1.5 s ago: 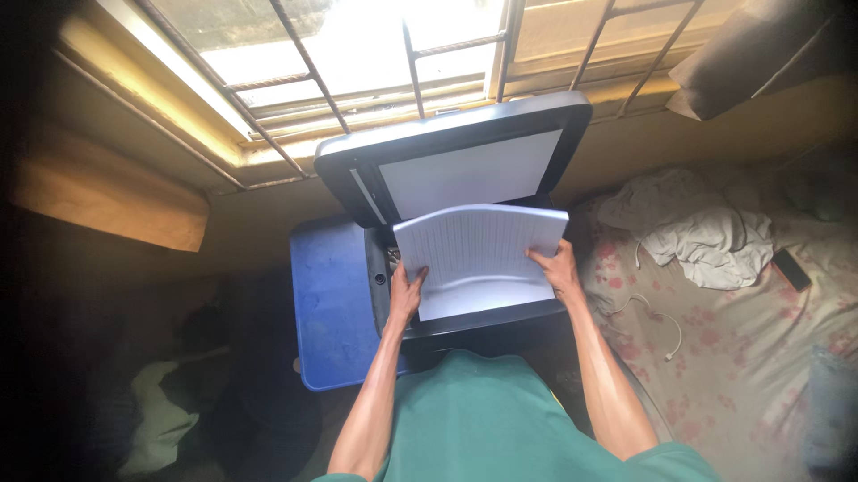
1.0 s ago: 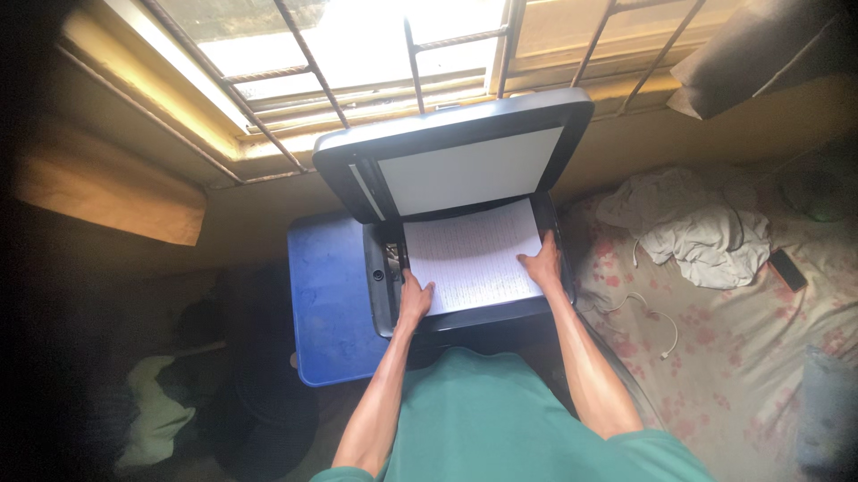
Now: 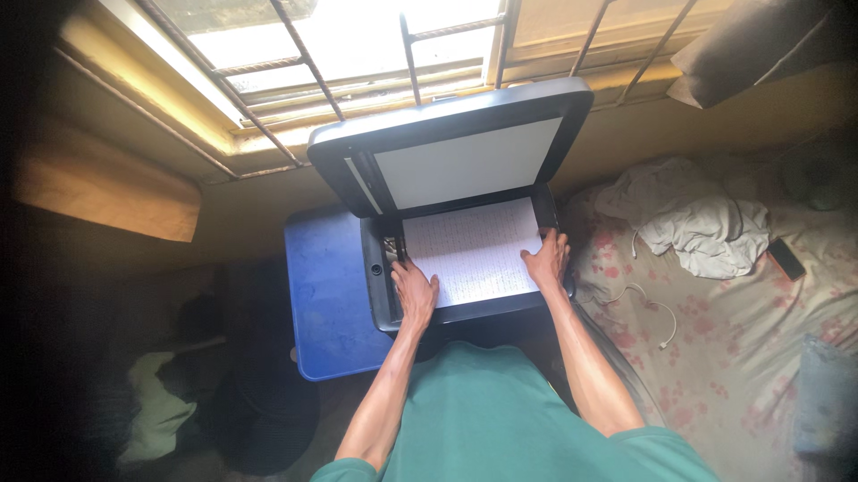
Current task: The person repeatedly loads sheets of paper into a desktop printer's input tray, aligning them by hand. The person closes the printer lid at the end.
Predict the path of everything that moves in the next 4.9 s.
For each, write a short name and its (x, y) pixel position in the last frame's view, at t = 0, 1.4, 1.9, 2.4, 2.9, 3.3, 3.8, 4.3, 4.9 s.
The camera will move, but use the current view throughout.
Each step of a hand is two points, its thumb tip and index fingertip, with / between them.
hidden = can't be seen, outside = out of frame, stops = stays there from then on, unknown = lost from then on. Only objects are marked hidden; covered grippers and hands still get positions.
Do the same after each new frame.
single white paper sheet: hidden hidden hidden hidden (478, 252) (477, 251) (479, 252) (480, 250) (518, 237)
right hand: (523, 253)/(543, 231) (525, 264)/(525, 231) (527, 264)/(529, 230) (532, 253)/(547, 230) (544, 238)/(544, 237) (541, 240)/(541, 240) (539, 243)/(542, 243) (537, 242)/(544, 243) (576, 217)/(579, 214)

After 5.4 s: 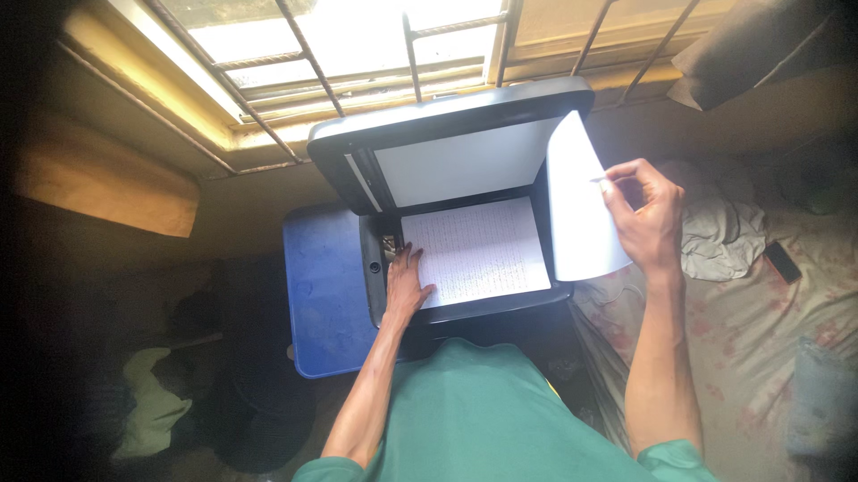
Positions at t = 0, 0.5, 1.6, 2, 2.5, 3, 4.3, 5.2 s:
single white paper sheet: (582, 201) (520, 218) (477, 254) (477, 254) (476, 252) (475, 251) (476, 250) (473, 271)
left hand: (432, 288)/(418, 250) (456, 251)/(460, 252) (417, 261)/(404, 256) (418, 260)/(399, 255) (435, 291)/(422, 252) (439, 293)/(426, 255) (444, 307)/(433, 261) (383, 136)/(360, 94)
right hand: (605, 184)/(606, 179) (584, 189)/(583, 185) (535, 239)/(543, 238) (536, 239)/(545, 239) (527, 263)/(529, 235) (524, 271)/(521, 243) (522, 290)/(516, 253) (511, 106)/(513, 73)

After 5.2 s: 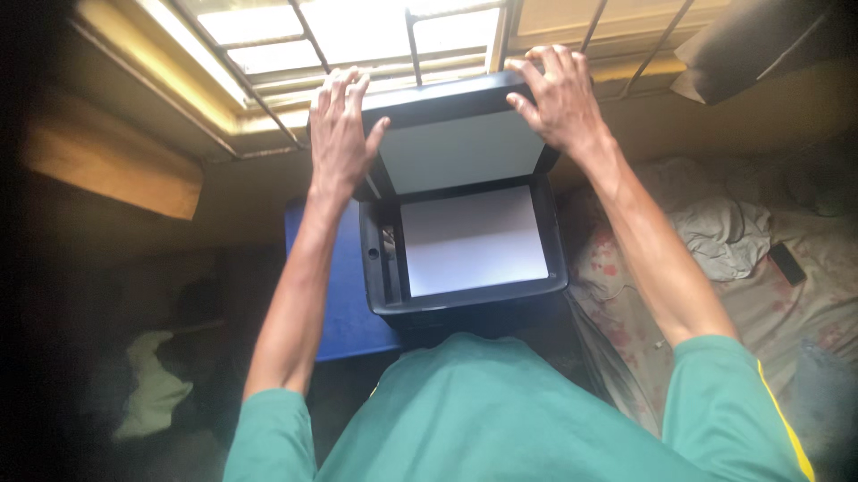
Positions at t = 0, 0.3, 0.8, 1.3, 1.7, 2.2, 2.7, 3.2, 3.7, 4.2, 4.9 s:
dark gray printer lid: (456, 137) (454, 140) (453, 154) (461, 178) (462, 212) (465, 233) (464, 241) stops
left hand: (384, 122)/(363, 80) (372, 125)/(369, 97) (366, 160)/(369, 135) (378, 214)/(378, 185) (390, 273)/(392, 248) (404, 317)/(405, 278) (410, 319)/(408, 285) (410, 320)/(410, 288) (427, 313)/(408, 279) (431, 276)/(392, 226) (430, 278)/(393, 228)
right hand: (509, 97)/(513, 65) (514, 101)/(510, 79) (516, 141)/(513, 115) (523, 195)/(525, 165) (526, 257)/(525, 227) (529, 302)/(525, 276) (525, 306)/(522, 290) (523, 308)/(520, 292) (519, 310)/(522, 293) (513, 256)/(516, 220) (511, 264)/(512, 223)

